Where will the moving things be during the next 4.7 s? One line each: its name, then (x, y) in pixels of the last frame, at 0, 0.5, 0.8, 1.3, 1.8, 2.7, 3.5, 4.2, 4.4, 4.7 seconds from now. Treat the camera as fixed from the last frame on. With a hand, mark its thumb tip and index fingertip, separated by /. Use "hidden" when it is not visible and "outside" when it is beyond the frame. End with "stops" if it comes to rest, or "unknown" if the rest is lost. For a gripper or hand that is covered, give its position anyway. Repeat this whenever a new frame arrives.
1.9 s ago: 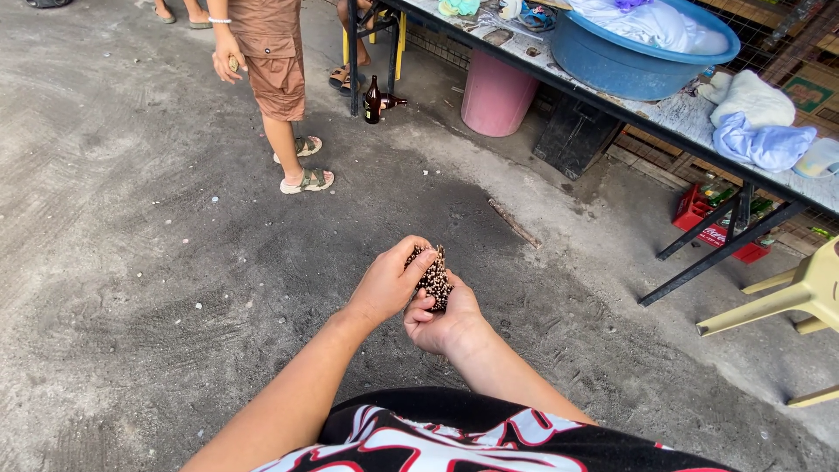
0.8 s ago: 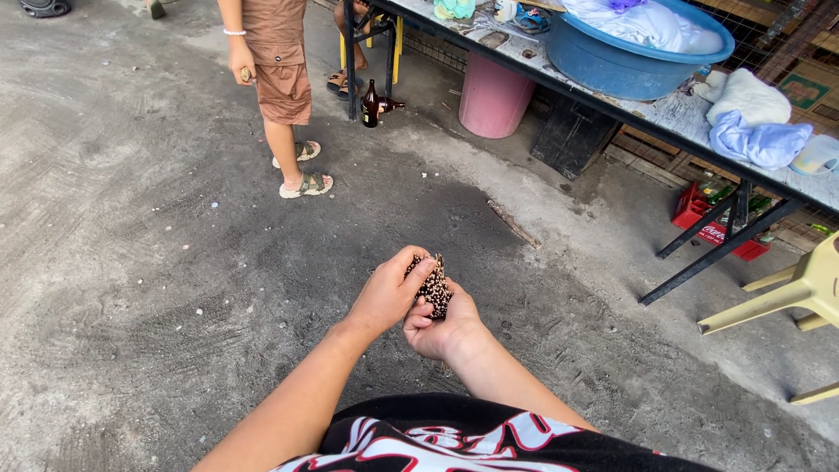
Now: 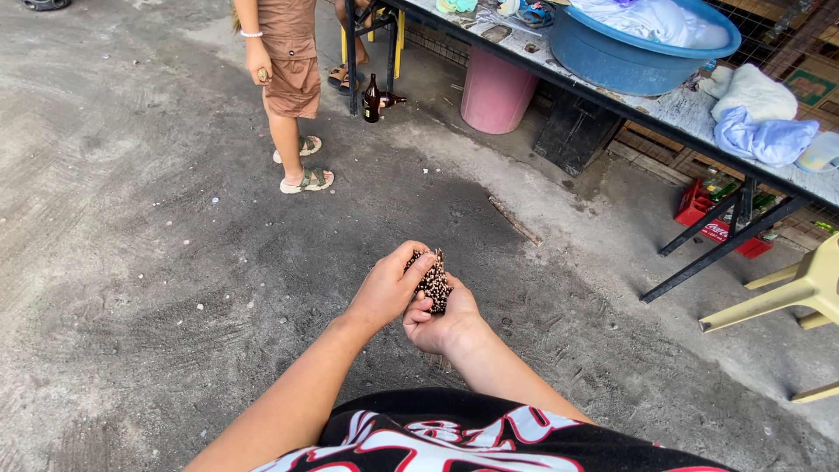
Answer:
stick broom with black band: (431, 286) (434, 284) (434, 283) (435, 283) (439, 286) (439, 286) (439, 285) (445, 282) stops
left hand: (430, 257)/(430, 256) (433, 255)/(432, 253) (433, 254)/(432, 253) (435, 254)/(433, 253) (438, 255)/(438, 257) (431, 249)/(433, 261) (440, 242)/(449, 255) stops
right hand: (438, 272)/(428, 277) (443, 271)/(432, 276) (442, 270)/(431, 274) (444, 270)/(432, 274) (448, 273)/(437, 280) (449, 274)/(437, 283) (457, 253)/(430, 254) (459, 247)/(438, 251) (456, 250)/(434, 250) (452, 253)/(442, 256)

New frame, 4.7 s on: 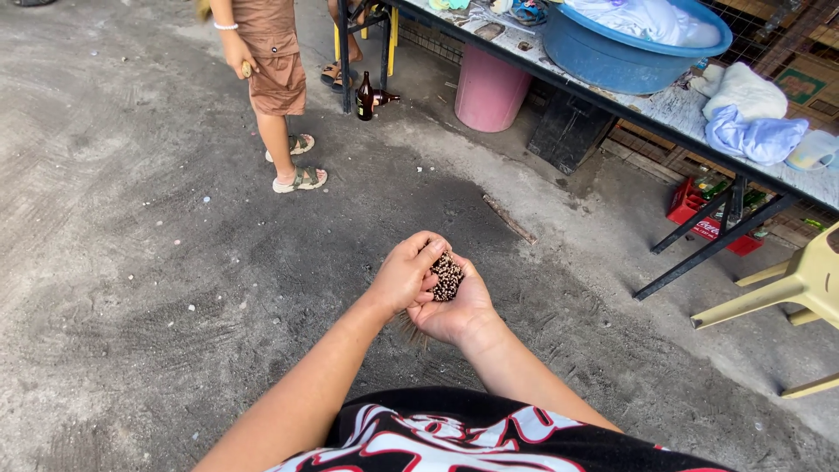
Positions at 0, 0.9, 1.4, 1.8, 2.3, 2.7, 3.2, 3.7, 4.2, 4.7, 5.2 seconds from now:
stick broom with black band: (442, 282) (431, 277) (425, 275) (432, 271) (439, 275) (408, 280) (408, 277) (451, 248) (463, 295) (457, 300) (435, 295)
left hand: (440, 242)/(449, 251) (412, 233)/(415, 235) (400, 231)/(401, 234) (413, 234)/(414, 236) (398, 242)/(408, 257) (392, 259)/(409, 272) (418, 270)/(419, 275) (483, 239)/(486, 248) (475, 281)/(482, 287) (487, 287)/(492, 296) (479, 288)/(482, 294)
right hand: (446, 252)/(436, 255) (434, 257)/(423, 267) (428, 258)/(417, 274) (437, 257)/(428, 272) (467, 253)/(450, 278) (477, 289)/(468, 338) (477, 275)/(499, 260) (429, 231)/(459, 240) (436, 282)/(456, 285) (438, 284)/(466, 292) (422, 288)/(447, 291)

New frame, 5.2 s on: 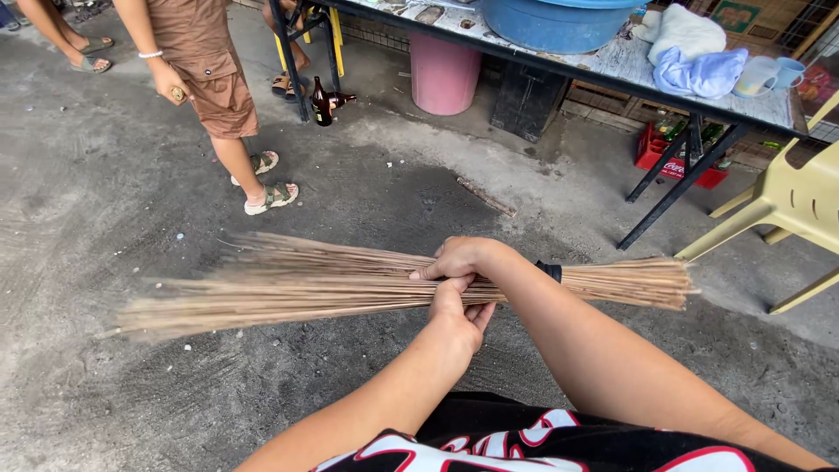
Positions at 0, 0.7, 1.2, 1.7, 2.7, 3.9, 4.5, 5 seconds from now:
stick broom with black band: (426, 285) (406, 287) (405, 286) (416, 304) (427, 310) (415, 297) (415, 310) (420, 342)
left hand: (467, 270)/(471, 275) (453, 283)/(455, 285) (450, 282)/(453, 288) (439, 297)/(446, 299) (445, 297)/(455, 303) (455, 303)/(458, 306) (449, 313)/(451, 316) (443, 329)/(450, 332)
right hand: (412, 281)/(438, 278) (418, 264)/(442, 271) (429, 259)/(447, 268) (413, 285)/(435, 289) (409, 295)/(431, 304) (437, 279)/(456, 283) (428, 296)/(446, 295) (430, 301)/(448, 299)

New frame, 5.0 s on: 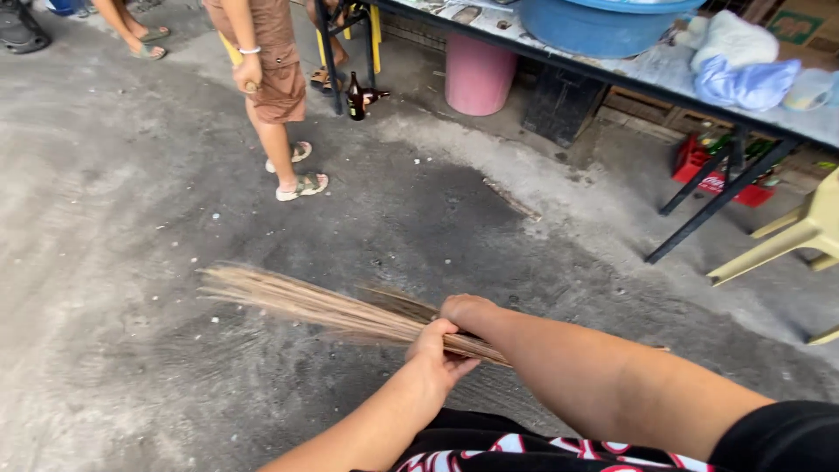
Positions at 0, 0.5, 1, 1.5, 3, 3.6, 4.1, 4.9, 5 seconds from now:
stick broom with black band: (426, 332) (424, 316) (429, 311) (426, 307) (437, 297) (456, 292) (471, 297) (466, 290) (471, 301)
left hand: (449, 321)/(456, 325) (456, 319)/(462, 323) (461, 310)/(467, 324) (451, 296)/(459, 315) (466, 300)/(475, 311) (483, 291)/(492, 302) (477, 293)/(483, 305) (460, 278)/(458, 284) (472, 288)/(471, 294)
right hand: (439, 293)/(457, 293) (437, 303)/(453, 311) (445, 306)/(457, 314) (447, 309)/(458, 314) (460, 291)/(472, 296) (476, 289)/(491, 297) (508, 300)/(521, 337) (491, 298)/(455, 321) (499, 306)/(463, 322)

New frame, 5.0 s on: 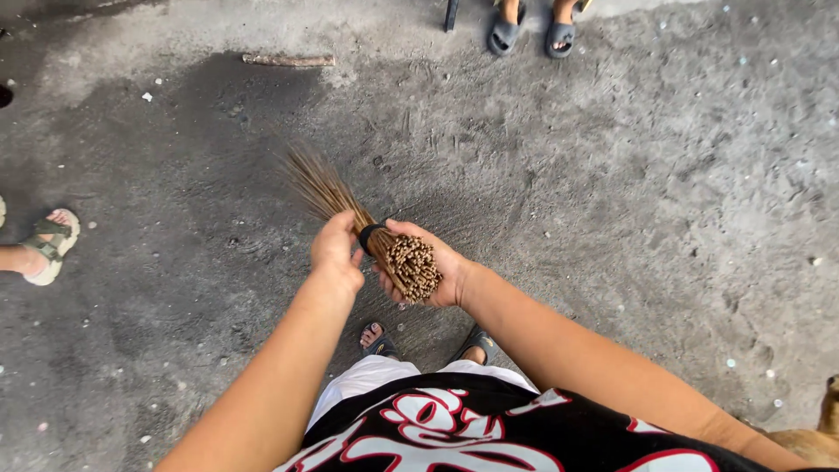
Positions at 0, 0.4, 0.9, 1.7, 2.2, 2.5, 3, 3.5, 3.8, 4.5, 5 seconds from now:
stick broom with black band: (362, 229) (543, 263) (709, 281) (760, 315) (640, 341) (482, 365) outside (741, 469) outside (762, 347) outside
left hand: (349, 212)/(351, 215) (484, 222)/(487, 219) (577, 210)/(577, 211) (602, 233)/(600, 234) (614, 323)/(618, 319) (588, 406)/(593, 400) (688, 462)/(679, 447) outside outside outside outside
right hand: (392, 220)/(375, 262) (589, 253)/(563, 259) (694, 276)/(668, 271) (781, 314)/(761, 299) (677, 337)/(655, 337) (537, 364)/(525, 369) outside outside outside (790, 326)/(771, 323) outside

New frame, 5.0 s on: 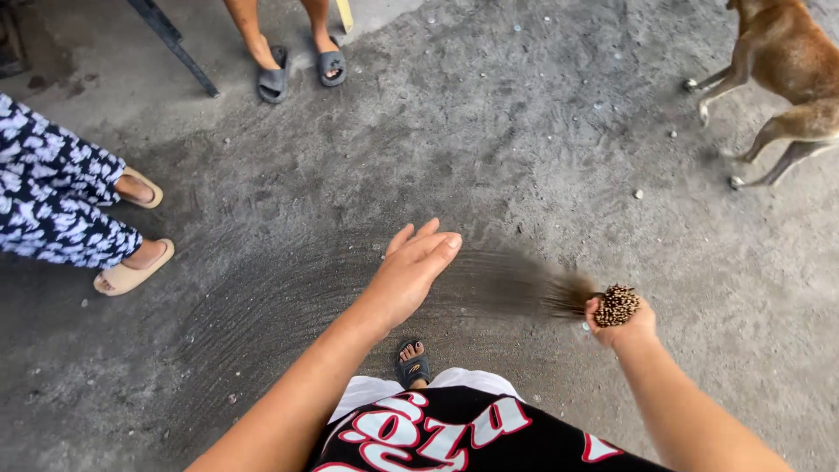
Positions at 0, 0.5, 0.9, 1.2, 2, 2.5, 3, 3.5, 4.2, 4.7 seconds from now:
stick broom with black band: (596, 303) (458, 224) (441, 197) (635, 178) (564, 132) (533, 88) (507, 80) (607, 38) (688, 49) outside
left hand: (453, 242)/(458, 239) (445, 214)/(431, 193) (474, 172)/(441, 144) (534, 124)/(502, 112) (598, 65)/(570, 64) outside outside outside outside outside
right hand: (619, 292)/(601, 286) (480, 210)/(460, 211) (450, 187)/(429, 192) (661, 168)/(642, 165) (597, 126)/(581, 127) (547, 79)/(530, 82) (507, 95)/(496, 87) (605, 33)/(589, 28) (719, 51)/(701, 47) outside

